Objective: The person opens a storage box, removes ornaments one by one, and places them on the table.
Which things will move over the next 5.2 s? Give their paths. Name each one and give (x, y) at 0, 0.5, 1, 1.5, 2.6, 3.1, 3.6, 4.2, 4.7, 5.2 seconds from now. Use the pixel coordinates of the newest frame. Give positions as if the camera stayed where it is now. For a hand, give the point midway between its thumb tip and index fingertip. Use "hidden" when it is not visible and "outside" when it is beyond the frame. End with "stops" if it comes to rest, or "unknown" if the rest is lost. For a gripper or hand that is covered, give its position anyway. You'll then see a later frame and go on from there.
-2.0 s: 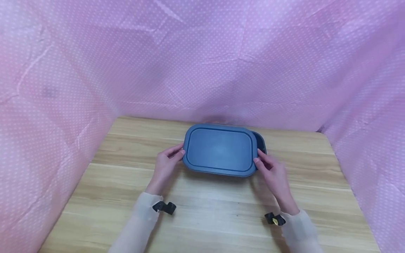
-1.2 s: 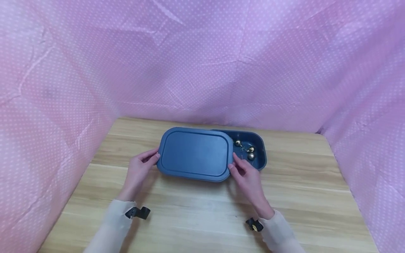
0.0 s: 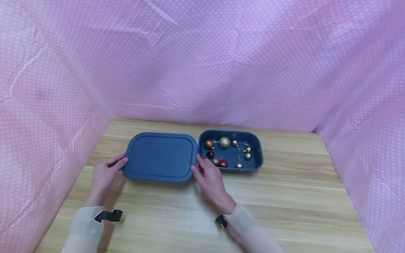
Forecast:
blue plastic lid: (160, 157) (151, 159) (148, 160) (148, 160) (150, 163) stops
left hand: (121, 156) (112, 157) (110, 158) (112, 158) (117, 165) (115, 162) (128, 155) (161, 154) (190, 152) (202, 150)
right hand: (192, 162) (181, 164) (178, 165) (177, 165) (177, 173) (177, 172) (185, 170) (211, 164) (228, 158) (239, 152)

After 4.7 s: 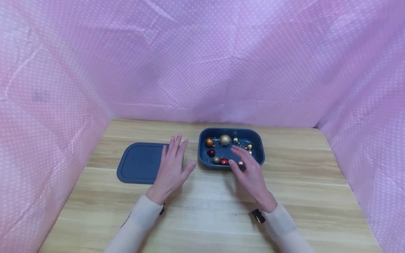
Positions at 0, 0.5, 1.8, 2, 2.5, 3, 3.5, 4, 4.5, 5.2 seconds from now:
large gold glitter ornament: (225, 141) (225, 141) (225, 141) (225, 141) (225, 141) (225, 141) (225, 141) (226, 141) (228, 141) (239, 147)
left hand: (190, 151) (203, 148) (205, 146) unknown
right hand: (229, 156) (239, 150) (227, 142) (225, 142) (221, 142) (221, 141) (223, 142) (224, 142) (226, 142) (238, 148)

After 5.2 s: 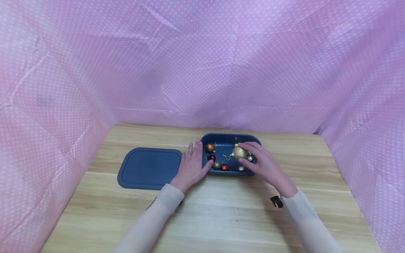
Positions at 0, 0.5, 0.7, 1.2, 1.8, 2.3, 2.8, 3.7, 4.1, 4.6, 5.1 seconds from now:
large gold glitter ornament: (239, 151) (242, 167) (240, 174) (234, 185) (230, 189) (231, 188) (229, 190) (224, 188) stops
right hand: (238, 153) (242, 168) (239, 177) (233, 187) (228, 190) (229, 191) (228, 191) (232, 173) (228, 167) (225, 161) (223, 161)

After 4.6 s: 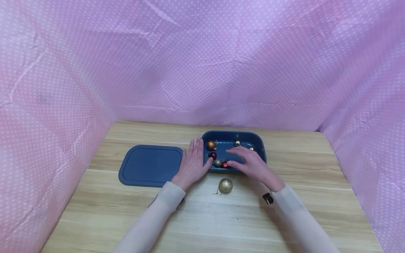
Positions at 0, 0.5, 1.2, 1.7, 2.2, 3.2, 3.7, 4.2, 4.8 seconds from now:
shiny bright red ornament: (226, 165) (226, 165) (226, 165) (225, 165) (226, 164) (234, 161) (240, 169) (244, 182) (243, 188)
right hand: (226, 158) (224, 159) (222, 161) (222, 164) (224, 165) (234, 161) (241, 171) (245, 183) (243, 189)

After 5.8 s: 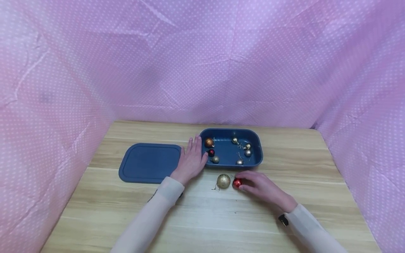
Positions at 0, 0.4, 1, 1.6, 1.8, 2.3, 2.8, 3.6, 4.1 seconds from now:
right hand: (237, 184) (237, 184) (244, 176) (241, 161) (235, 158) (222, 154) (213, 157) stops

